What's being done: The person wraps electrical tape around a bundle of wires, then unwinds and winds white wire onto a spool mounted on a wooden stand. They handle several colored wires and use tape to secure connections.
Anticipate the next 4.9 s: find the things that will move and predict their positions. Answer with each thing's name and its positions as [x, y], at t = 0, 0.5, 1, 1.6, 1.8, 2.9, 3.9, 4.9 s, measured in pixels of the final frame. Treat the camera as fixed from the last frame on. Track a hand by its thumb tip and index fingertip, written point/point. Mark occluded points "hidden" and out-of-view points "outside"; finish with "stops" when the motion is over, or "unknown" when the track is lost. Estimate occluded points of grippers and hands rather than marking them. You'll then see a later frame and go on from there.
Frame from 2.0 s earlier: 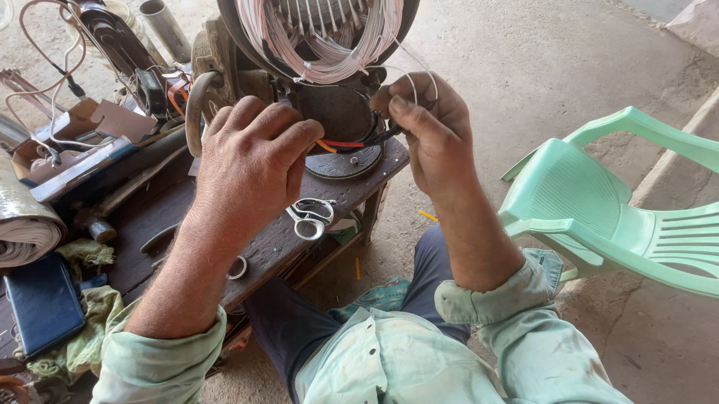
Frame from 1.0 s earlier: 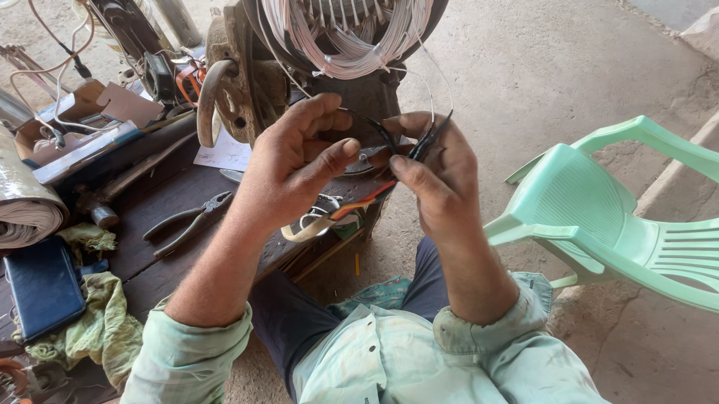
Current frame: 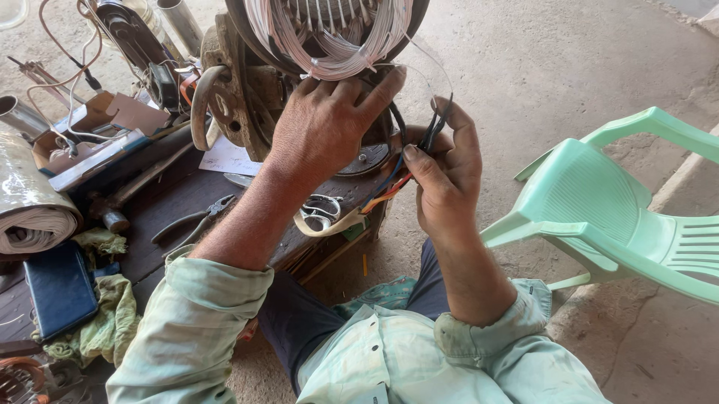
beige cable with colored wires and black-taped leads: [384, 193] [415, 197] [408, 192] [406, 171] [409, 169] [319, 192] [356, 175] [335, 148]
left hand: [360, 106]/[391, 64] [357, 118]/[334, 82] [322, 87]/[280, 56] [317, 85]/[265, 44] [321, 79]/[317, 39] [355, 81]/[341, 60] [347, 123]/[349, 105] [325, 126]/[335, 96]
right hand: [414, 147]/[438, 101] [431, 151]/[444, 106] [427, 145]/[445, 102] [429, 115]/[460, 74] [432, 117]/[458, 77] [329, 161]/[353, 126] [414, 144]/[439, 92] [378, 104]/[379, 97]

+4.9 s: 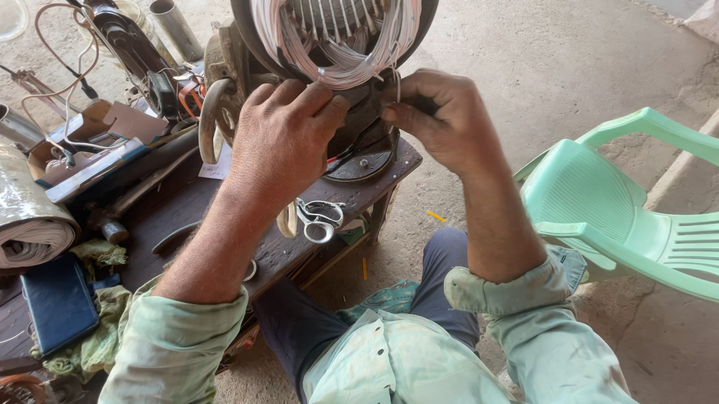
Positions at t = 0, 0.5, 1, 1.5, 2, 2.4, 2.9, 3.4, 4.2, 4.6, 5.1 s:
beige cable with colored wires and black-taped leads: [339, 155] [333, 184] [352, 132] [342, 101] [330, 115] [335, 115] [341, 112] [333, 99] [338, 99] stops
left hand: [329, 133]/[339, 104] [356, 131]/[351, 112] [340, 157]/[348, 117] [305, 106]/[322, 96] [301, 118]/[304, 125] [313, 135]/[316, 129] [313, 127]/[322, 110] [296, 90]/[342, 24] [305, 91]/[342, 30] [303, 92]/[340, 34] [312, 102]/[344, 56]
right hand: [382, 110]/[383, 103] [401, 94]/[405, 87] [398, 97]/[403, 88] [391, 94]/[400, 82] [380, 105]/[414, 66] [373, 109]/[425, 40] [376, 95]/[411, 49] [377, 99]/[416, 53] [358, 115]/[427, 43] [352, 102]/[430, 38] [357, 86]/[431, 15]

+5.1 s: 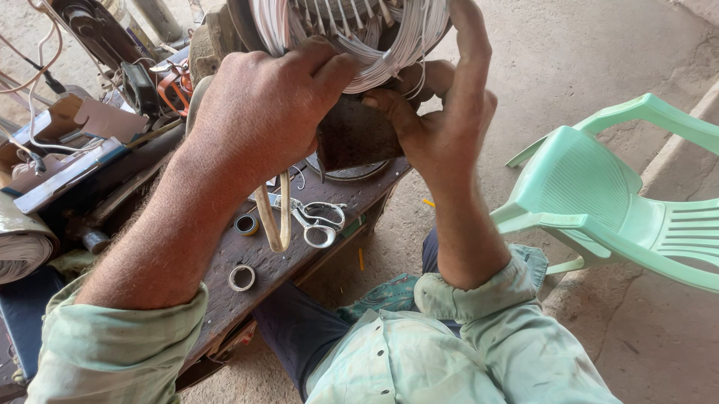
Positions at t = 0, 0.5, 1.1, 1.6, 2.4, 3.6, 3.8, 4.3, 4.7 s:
left hand: [313, 104]/[349, 54] [306, 110]/[332, 69] [330, 103]/[338, 71] [327, 107]/[339, 73] [323, 105]/[329, 72] stops
right hand: [364, 88]/[457, 10] [371, 101]/[449, 45] [380, 87]/[439, 46] [382, 99]/[382, 53] [388, 111]/[396, 91] [401, 63]/[426, 68] [403, 65]/[420, 78] [420, 59]/[428, 78] [414, 86]/[422, 69]

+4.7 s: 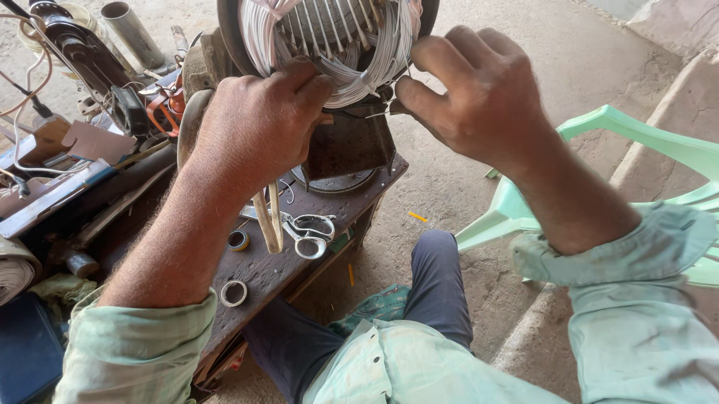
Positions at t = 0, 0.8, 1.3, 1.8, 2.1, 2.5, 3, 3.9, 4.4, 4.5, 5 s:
left hand: [316, 114]/[322, 87] [323, 115]/[327, 87] [327, 112]/[330, 82] [326, 109]/[335, 80] [324, 110]/[335, 81] [321, 114]/[332, 85] [317, 111]/[333, 84] [314, 111]/[322, 88] [305, 111]/[315, 84] stops
right hand: [399, 97]/[404, 81] [421, 66]/[431, 75] [407, 72]/[420, 80] [402, 72]/[406, 67] [415, 65]/[403, 48] [414, 64]/[399, 59] [402, 46]/[408, 43] [404, 79]/[422, 57] [369, 122]/[377, 88] [371, 119]/[377, 89] [378, 90]/[373, 87]

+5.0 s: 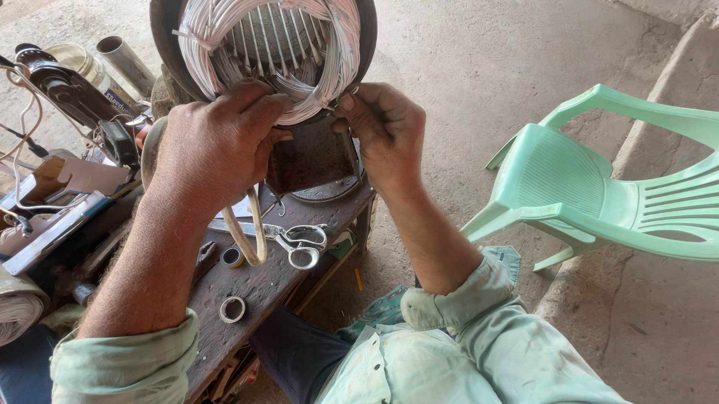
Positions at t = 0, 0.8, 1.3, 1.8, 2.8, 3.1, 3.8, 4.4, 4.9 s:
beige cable with colored wires and black-taped leads: [310, 123] [309, 122] [308, 122] [306, 124] [309, 123] [309, 122] [246, 217] [238, 221] [241, 222]
left hand: [281, 134]/[284, 104] [276, 129]/[281, 101] [276, 130]/[282, 102] [282, 135]/[283, 103] [292, 137]/[284, 97] [289, 137]/[285, 98] [241, 141]/[278, 90] [240, 116]/[268, 64] [238, 130]/[273, 82]
right hand: [347, 99]/[343, 96] [364, 82]/[350, 106] [351, 95]/[335, 116] [324, 136]/[326, 81] [321, 130]/[317, 84] [327, 128]/[316, 81] [331, 123]/[316, 73] [331, 126]/[319, 78] [324, 123]/[317, 74]

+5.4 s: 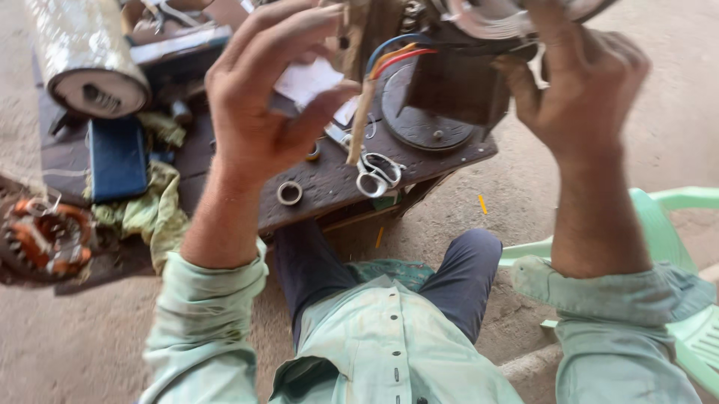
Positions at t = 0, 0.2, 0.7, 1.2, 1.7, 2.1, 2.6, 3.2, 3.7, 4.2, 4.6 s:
beige cable with colored wires and black-taped leads: [393, 54] [392, 58] [350, 153] stops
thin pale yellow binding strip: hidden hidden hidden hidden hidden hidden hidden hidden hidden [364, 239] [407, 197]
left hand: [341, 90]/[319, 30] [263, 136]/[262, 125] [346, 238]/[342, 234] [410, 207]/[404, 201] [400, 245]/[392, 232] [400, 201]/[396, 200] [418, 138]/[414, 143] [414, 137]/[413, 142] [406, 152]/[407, 155] [391, 260]/[389, 260] [397, 217]/[386, 224]
right hand: [502, 67]/[535, 1] [520, 81]/[559, 22] [501, 131]/[519, 123] [489, 172]/[489, 176] [460, 212]/[463, 213] [471, 190]/[479, 192] [472, 104]/[489, 98] [448, 134]/[465, 125] [454, 129]/[469, 121] [472, 100]/[483, 96] [452, 177]/[451, 169]

